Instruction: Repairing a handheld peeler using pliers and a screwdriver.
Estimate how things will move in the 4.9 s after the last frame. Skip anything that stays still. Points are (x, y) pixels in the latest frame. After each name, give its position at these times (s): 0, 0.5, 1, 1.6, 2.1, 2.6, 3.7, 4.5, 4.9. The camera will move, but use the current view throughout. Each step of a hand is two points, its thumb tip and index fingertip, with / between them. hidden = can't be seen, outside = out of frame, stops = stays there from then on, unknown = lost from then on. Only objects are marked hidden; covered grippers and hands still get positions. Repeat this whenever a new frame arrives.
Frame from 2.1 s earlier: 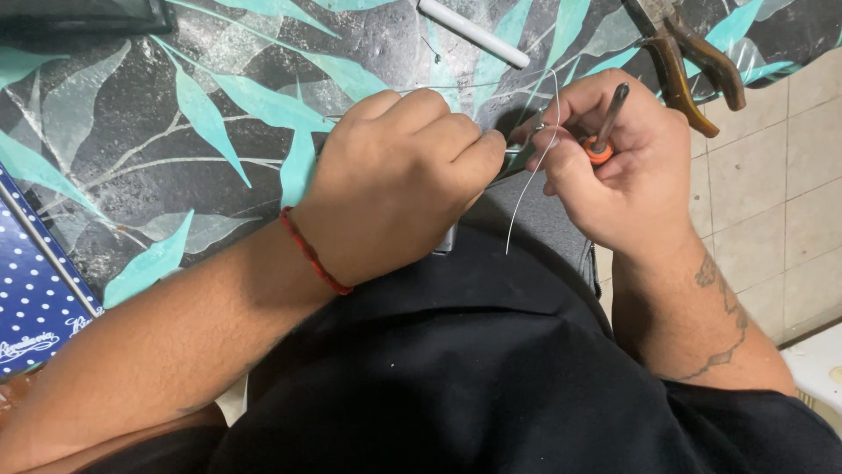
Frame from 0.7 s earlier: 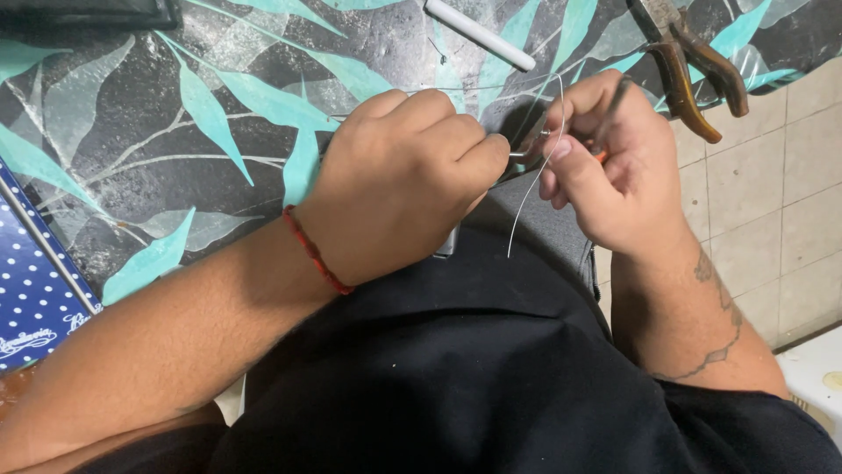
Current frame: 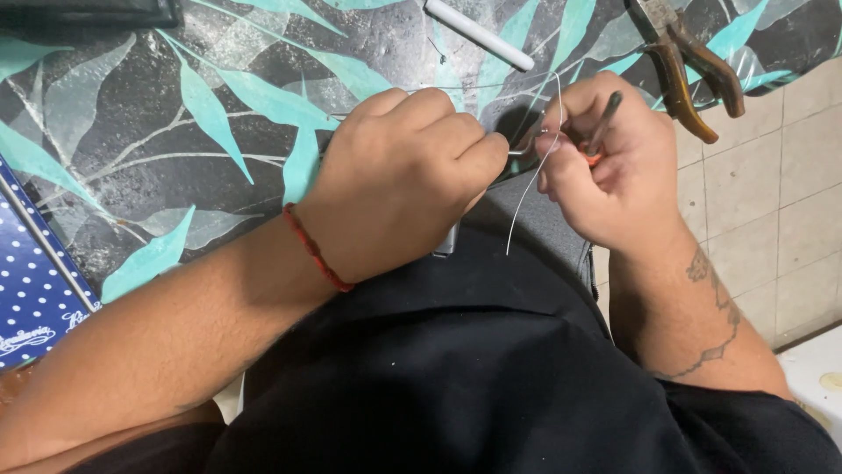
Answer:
metal peeler frame with wire: (446, 165) (446, 164) (444, 165) (432, 143) (423, 145) (426, 147) (429, 156) (466, 153) (474, 153)
white plastic roller: (479, 34) (479, 34) (478, 35) (503, 93) (423, 102) (417, 99) (442, 117) (482, 116) (491, 119)
orange and black screwdriver: (593, 147) (589, 142) (574, 82) (627, 125) (535, 111) (527, 113) (562, 108) (606, 142) (611, 129)
left hand: (473, 167)/(469, 172) (475, 165)/(469, 174) (466, 156)/(461, 151) (385, 63)/(371, 32) (362, 78)/(363, 65) (391, 92)/(384, 66) (404, 122)/(399, 110) (448, 110)/(449, 100) (452, 110)/(455, 98)
right hand: (563, 137)/(561, 137) (565, 133)/(557, 144) (523, 87)/(537, 49) (573, 89)/(615, 111) (498, 102)/(501, 86) (485, 116)/(490, 97) (510, 106)/(497, 114) (552, 142)/(553, 126) (562, 128)/(566, 121)

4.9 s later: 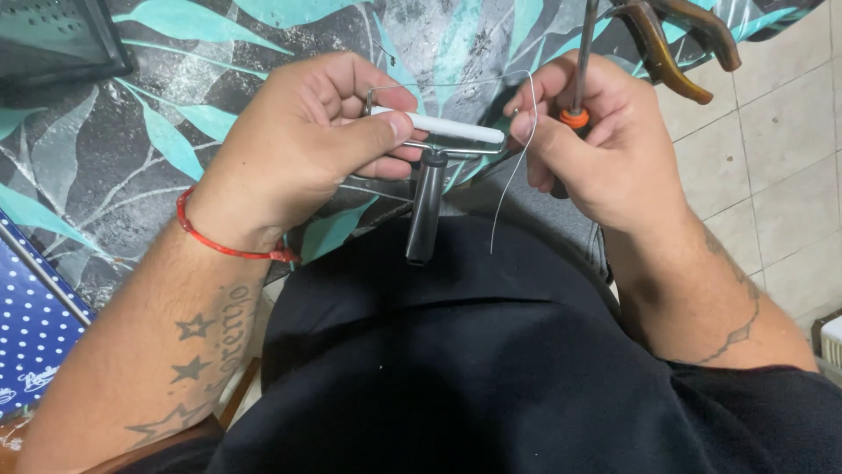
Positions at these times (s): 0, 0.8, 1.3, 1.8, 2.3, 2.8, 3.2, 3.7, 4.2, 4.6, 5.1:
metal peeler frame with wire: (433, 159) (447, 153) stops
white plastic roller: (438, 126) (448, 114) stops
orange and black screwdriver: (575, 116) (590, 112) (587, 103) (572, 95) (581, 108) (573, 97) (579, 111) (578, 112) (573, 104) (573, 114) (567, 101)
left hand: (402, 120)/(407, 107) (406, 115)/(417, 104) (405, 114)/(416, 103) (406, 112)/(416, 102) (405, 114)/(417, 101) (409, 118)/(420, 104) (411, 119)/(418, 108) (410, 119)/(417, 107) (413, 120)/(420, 108) (420, 139)/(422, 108) (421, 141)/(425, 105)
right hand: (523, 122)/(528, 112) (538, 114)/(546, 120) (538, 108)/(544, 118) (543, 96)/(532, 122) (542, 112)/(548, 103) (543, 98)/(533, 118) (540, 111)/(546, 117) (547, 111)/(551, 113) (553, 99)/(534, 97) (532, 119)/(529, 107) (543, 107)/(535, 126)

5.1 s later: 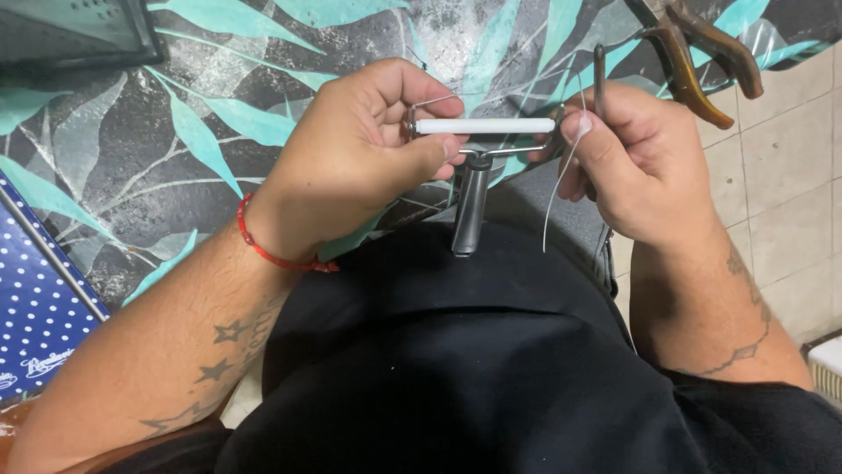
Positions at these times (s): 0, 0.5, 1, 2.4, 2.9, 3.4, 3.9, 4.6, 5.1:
metal peeler frame with wire: (478, 162) (483, 161) (486, 116) (426, 94) (423, 93) (422, 92) (418, 92) (421, 101) (424, 111)
white plastic roller: (484, 126) (489, 127) (499, 67) (435, 47) (432, 46) (431, 43) (427, 42) (433, 55) (435, 73)
orange and black screwdriver: (599, 118) (613, 133) (645, 105) (585, 129) (586, 128) (578, 134) (566, 136) (564, 137) (578, 141)
left hand: (454, 149)/(460, 113) (452, 163)/(462, 131) (500, 175)/(518, 122) (461, 111)/(462, 101) (456, 111)/(459, 105) (456, 106)/(459, 100) (452, 106)/(454, 95) (450, 109)/(454, 123) (448, 115)/(447, 153)
right hand: (575, 123)/(564, 141) (569, 134)/(567, 116) (594, 87)/(600, 90) (555, 113)/(550, 122) (549, 126)/(552, 116) (543, 130)/(544, 123) (561, 88)/(531, 129) (540, 107)/(526, 142) (537, 122)/(537, 152)

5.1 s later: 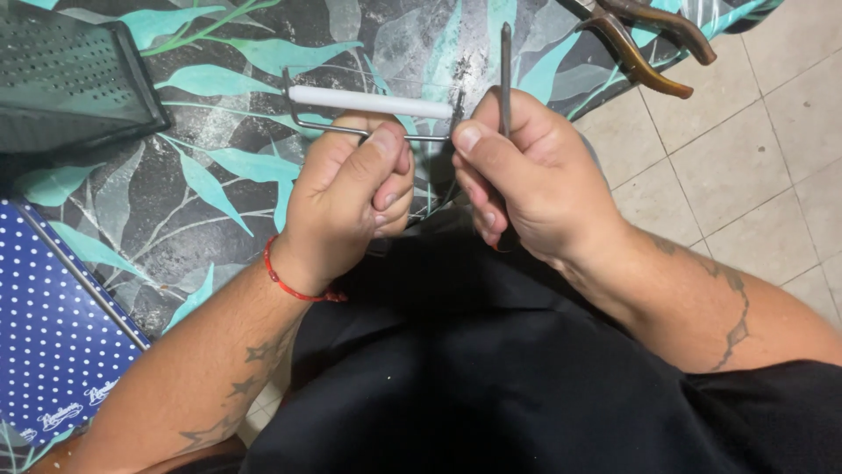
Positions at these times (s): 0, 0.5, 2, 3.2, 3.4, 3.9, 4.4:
metal peeler frame with wire: (368, 136) (385, 154) (401, 166) (425, 194) stops
white plastic roller: (371, 103) (391, 125) (411, 140) (441, 179) (439, 173) stops
orange and black screwdriver: (505, 138) (527, 160) (541, 154) (531, 181) (533, 189) (539, 176) (541, 174)
left hand: (389, 135)/(397, 167) (400, 151)/(404, 191) (418, 170)/(388, 218) (432, 197)/(410, 244) (432, 192)/(409, 237) stops
right hand: (465, 128)/(473, 154) (481, 155)/(489, 166) (525, 133)/(507, 124) (521, 196)/(474, 140) (531, 186)/(498, 177) (520, 172)/(495, 167) (533, 164)/(507, 157)

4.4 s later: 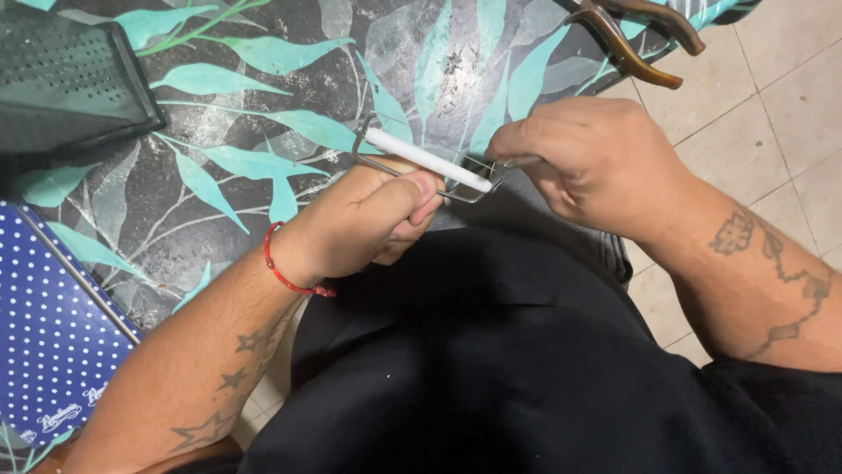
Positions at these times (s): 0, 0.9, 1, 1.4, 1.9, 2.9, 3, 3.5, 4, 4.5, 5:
metal peeler frame with wire: (414, 180) (406, 165) (403, 163) (392, 151) (364, 143) (342, 149) (346, 150) (338, 166) (328, 151) (333, 151) (338, 156)
white plastic roller: (429, 161) (419, 144) (417, 142) (398, 126) (367, 115) (336, 119) (343, 120) (326, 137) (324, 116) (328, 118) (334, 125)
orange and black screwdriver: (533, 162) (598, 148) (599, 150) (585, 166) (497, 185) (489, 158) (492, 159) (482, 172) (469, 164) (473, 150) (471, 160)
left hand: (427, 185)/(404, 222) (419, 165)/(401, 213) (418, 163)/(402, 214) (404, 145)/(407, 190) (380, 132)/(396, 177) (348, 128)/(364, 181) (355, 131)/(366, 185) (394, 173)/(399, 167) (392, 159)/(405, 150) (391, 153)/(416, 135) (397, 159)/(417, 150)
right hand: (525, 152)/(499, 145) (530, 158)/(518, 182) (528, 156)/(520, 185) (523, 166)/(509, 173) (460, 156)/(464, 147) (436, 142)/(437, 139) (438, 146)/(438, 143) (428, 162)/(433, 164) (422, 155)/(426, 154) (427, 144)/(438, 146) (418, 165)/(437, 158)

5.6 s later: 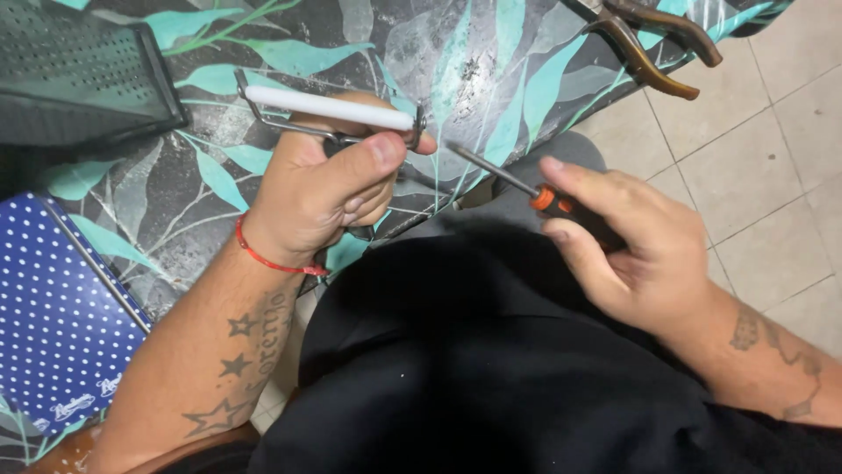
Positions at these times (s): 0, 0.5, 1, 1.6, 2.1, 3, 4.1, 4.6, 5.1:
metal peeler frame with wire: (334, 140) (343, 150) (356, 156) (365, 165) (360, 167) (357, 172) (361, 183) stops
white plastic roller: (330, 108) (344, 119) (359, 126) (371, 135) (370, 138) (363, 143) (373, 155) (368, 140) (367, 145)
orange and black screwdriver: (543, 199) (555, 188) (564, 191) (565, 209) (561, 208) (536, 202) (566, 227) (556, 206) (535, 199)
left hand: (389, 146)/(405, 132) (391, 160)/(412, 142) (411, 169)/(433, 168) (424, 181)/(446, 186) (421, 181)/(443, 186) (415, 184)/(447, 174) (423, 198)/(454, 199) (430, 197)/(448, 187) (427, 190)/(450, 190)
right hand: (551, 222)/(551, 161) (562, 201)/(567, 167) (571, 197)/(564, 166) (585, 227)/(563, 219) (560, 225)/(568, 197) (548, 217)/(526, 180) (580, 237)/(554, 229) (558, 228)/(534, 198) (548, 212)/(531, 197)

